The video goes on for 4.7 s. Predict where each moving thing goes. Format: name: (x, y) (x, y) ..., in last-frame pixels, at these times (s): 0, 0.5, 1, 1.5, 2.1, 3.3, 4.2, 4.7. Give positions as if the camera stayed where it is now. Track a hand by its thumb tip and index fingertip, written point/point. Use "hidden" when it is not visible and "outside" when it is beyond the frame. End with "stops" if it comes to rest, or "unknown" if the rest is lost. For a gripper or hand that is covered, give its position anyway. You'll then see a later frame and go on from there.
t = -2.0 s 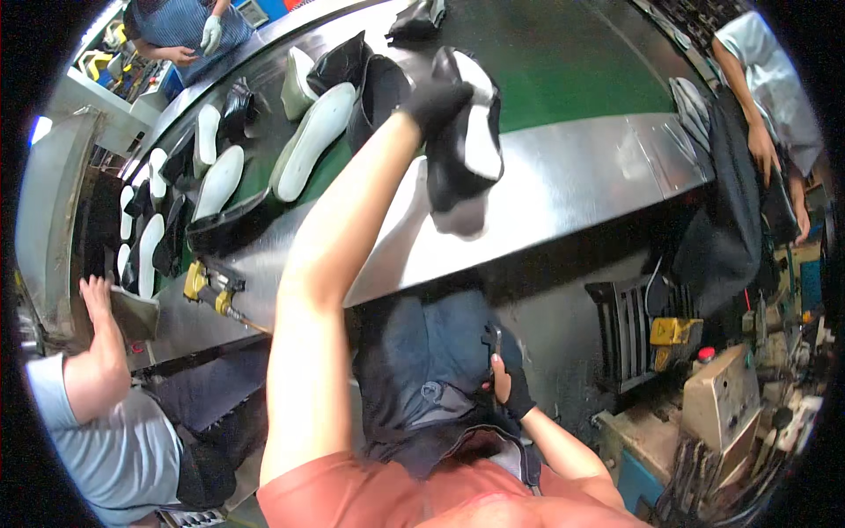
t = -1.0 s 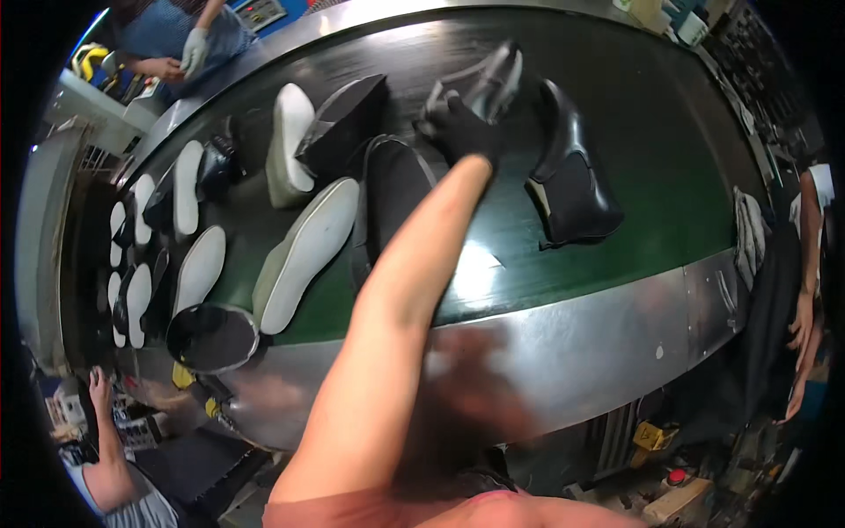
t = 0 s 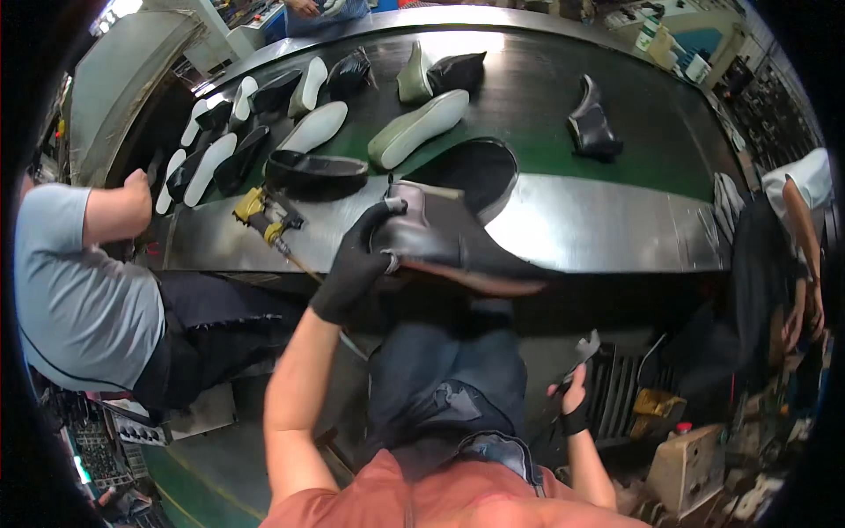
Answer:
black ankle boot on a last: (456, 244) (412, 418) (379, 339) (408, 328) (407, 382) (379, 420) (391, 411) (416, 401)
black leather shoe upper: (465, 174) (465, 174) (450, 236) (448, 131) (444, 168) stops
metal lasting pliers: (581, 356) (496, 329) (419, 322) (443, 336) (485, 327) (460, 363) (440, 366) (464, 379)
left hand: (399, 262)/(401, 207) (400, 435)/(415, 385) (433, 203)/(435, 175) (449, 144)/(436, 117) (429, 360)/(420, 316) (416, 405)/(433, 378) (370, 402)/(377, 357) (421, 440)/(427, 400)
right hand: (583, 366)/(555, 375) (465, 369)/(476, 356) (406, 382)/(419, 325) (427, 373)/(445, 348) (456, 380)/(476, 357) (426, 406)/(446, 374) (416, 407)/(430, 385) (430, 427)/(445, 380)

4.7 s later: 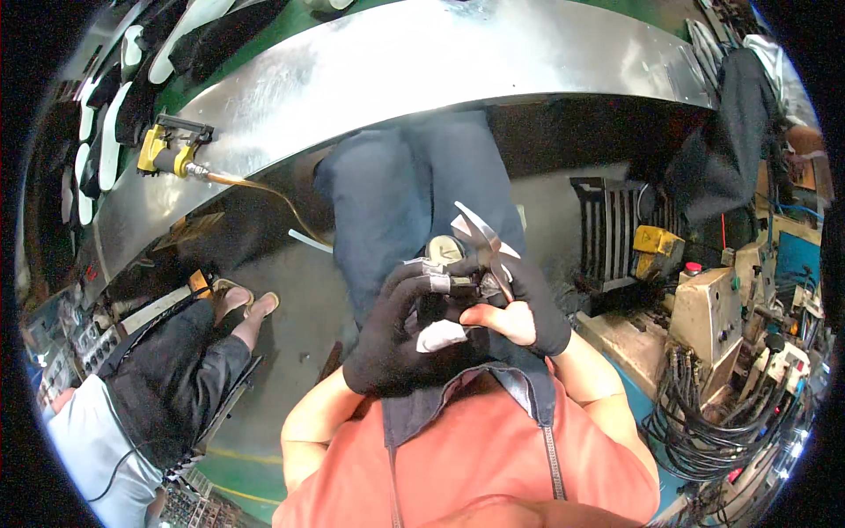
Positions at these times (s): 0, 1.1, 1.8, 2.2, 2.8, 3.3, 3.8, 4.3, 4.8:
black ankle boot on a last: (446, 297) (427, 217) (447, 211) (448, 210) (450, 210) (457, 206) (417, 238) (467, 193) (436, 184)
metal lasting pliers: (485, 242) (473, 255) (473, 219) (469, 207) (440, 233) (471, 270) (545, 234) (468, 255) (468, 235)
left hand: (456, 341)/(447, 285) (401, 222)/(417, 206) (472, 256)/(418, 225) (451, 245)/(414, 213) (452, 247)/(437, 215) (472, 264)/(427, 236) (422, 199)/(375, 157) (462, 272)/(429, 238) (440, 232)/(416, 203)
right hand: (461, 321)/(460, 250) (457, 278)/(471, 239) (499, 224)/(520, 223) (487, 210)/(499, 189) (469, 244)/(477, 229) (496, 274)/(493, 260) (560, 259)/(564, 281) (491, 267)/(510, 251) (495, 237)/(518, 227)

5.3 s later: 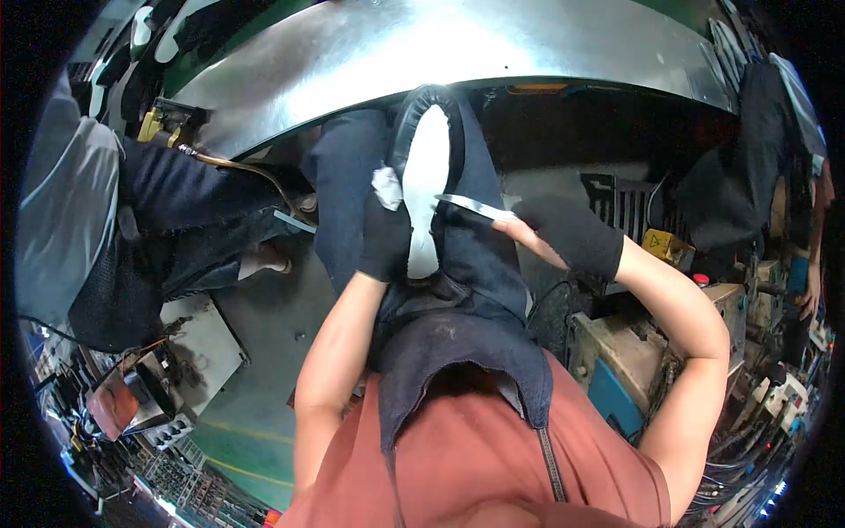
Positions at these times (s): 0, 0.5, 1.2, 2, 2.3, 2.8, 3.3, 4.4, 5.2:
black ankle boot on a last: (426, 178) (425, 186) (395, 192) outside stops
black ankle boot on a last: hidden hidden hidden outside outside outside outside outside (416, 232)
metal lasting pliers: (471, 206) (506, 199) (502, 229) (467, 167) (453, 168) hidden hidden (473, 152) (437, 129)
left hand: (406, 185)/(404, 172) (397, 168)/(413, 163) (393, 215)/(401, 207) outside (264, 18)/(258, 6) outside outside outside (425, 333)/(357, 253)
right hand: (495, 229)/(514, 236) (511, 226)/(515, 239) (503, 250)/(490, 263) (468, 171)/(464, 194) (462, 177)/(459, 204) (472, 201)/(467, 218) (467, 170)/(464, 192) (486, 161)/(479, 182) (427, 196)/(444, 171)

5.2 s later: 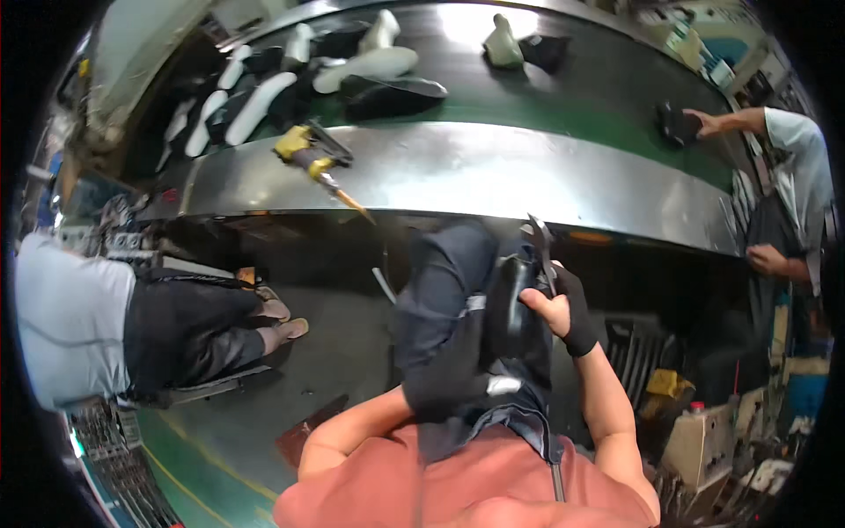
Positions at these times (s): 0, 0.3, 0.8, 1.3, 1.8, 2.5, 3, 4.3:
black ankle boot on a last: (512, 310) (503, 322) (496, 332) (492, 338) (489, 314) (505, 303) (495, 312) (513, 283)
metal lasting pliers: (543, 248) (528, 280) (513, 306) (515, 361) (540, 262) (519, 313) (512, 299) (550, 348)
left hand: (507, 376)/(483, 306) (489, 337)/(501, 290) (498, 327)/(504, 307) (499, 310)/(497, 295) (475, 303)/(472, 288) (504, 341)/(477, 303) (492, 311)/(465, 281) (498, 309)/(482, 281)
right hand: (528, 288)/(536, 277) (502, 341)/(522, 286) (490, 342)/(502, 302) (491, 393)/(516, 344) (511, 311)/(525, 281) (534, 324)/(547, 318) (537, 311)/(556, 302) (560, 366)/(559, 376)

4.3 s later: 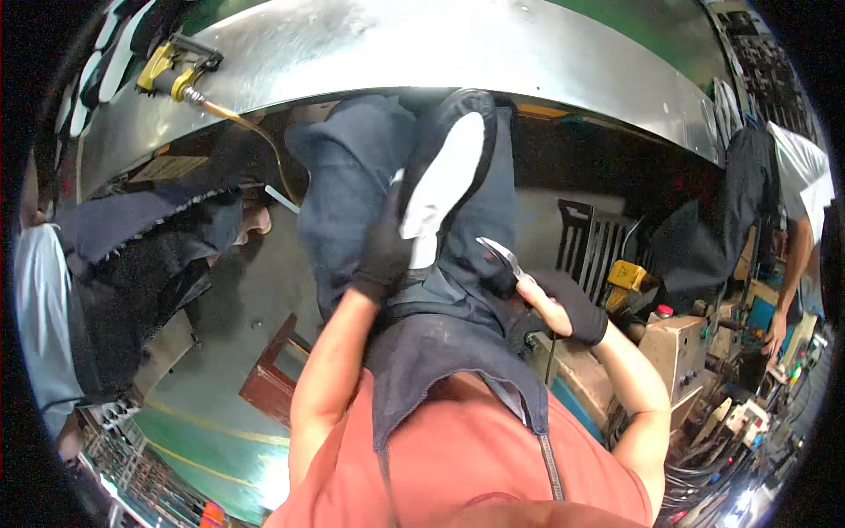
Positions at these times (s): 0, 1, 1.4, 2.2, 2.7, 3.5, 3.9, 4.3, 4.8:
black ankle boot on a last: (446, 172) (409, 165) (431, 167) (410, 182) outside stops
black ankle boot on a last: hidden hidden outside outside outside outside outside (306, 88) (446, 260)
metal lasting pliers: (503, 259) (415, 291) (388, 288) (511, 238) (487, 169) (473, 169) (479, 171) (503, 181) (480, 174)
left hand: (428, 210)/(403, 175) (396, 200)/(384, 178) (434, 194)/(423, 167) (399, 172)/(413, 163) outside outside outside (247, 138)/(217, 95) (430, 341)/(418, 258)
right hand: (519, 285)/(518, 293) (452, 283)/(453, 265) (450, 269)/(469, 243) (515, 252)/(487, 263) (494, 170)/(476, 198) (485, 173)/(467, 209) (489, 175)/(473, 211) (510, 194)/(489, 220) (450, 262)/(468, 219)

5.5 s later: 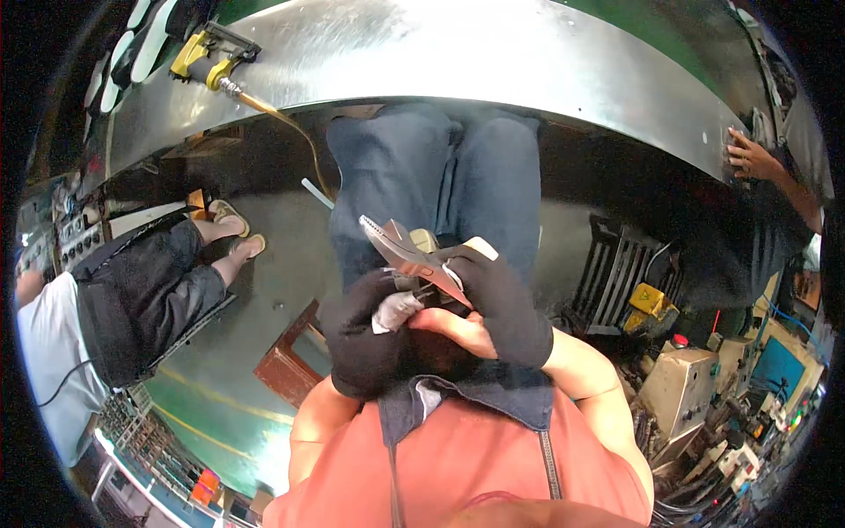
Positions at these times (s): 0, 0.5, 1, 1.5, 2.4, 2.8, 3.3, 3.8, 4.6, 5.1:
black ankle boot on a last: (433, 310) (437, 298) (471, 191) (469, 211) (459, 205) (462, 206) (468, 221) (490, 201) (467, 170) (481, 192)
metal lasting pliers: (412, 257) (513, 282) (556, 171) (493, 218) (496, 243) (466, 229) (511, 276) (527, 261) (470, 265) (505, 210)
left hand: (409, 304)/(410, 292) (443, 290)/(433, 270) (429, 202)/(439, 183) (445, 242)/(434, 198) (431, 239)/(457, 225) (441, 271)/(450, 259) (434, 286)/(422, 251) (463, 248)/(449, 206) (464, 209)/(430, 165) (450, 203)/(445, 178)
right hand: (421, 329)/(413, 270) (473, 364)/(489, 277) (484, 253)/(521, 198) (515, 233)/(525, 236) (511, 253)/(518, 271) (490, 252)/(496, 252) (537, 293)/(546, 283) (543, 289)/(542, 297) (491, 276)/(511, 269) (528, 238)/(537, 233)

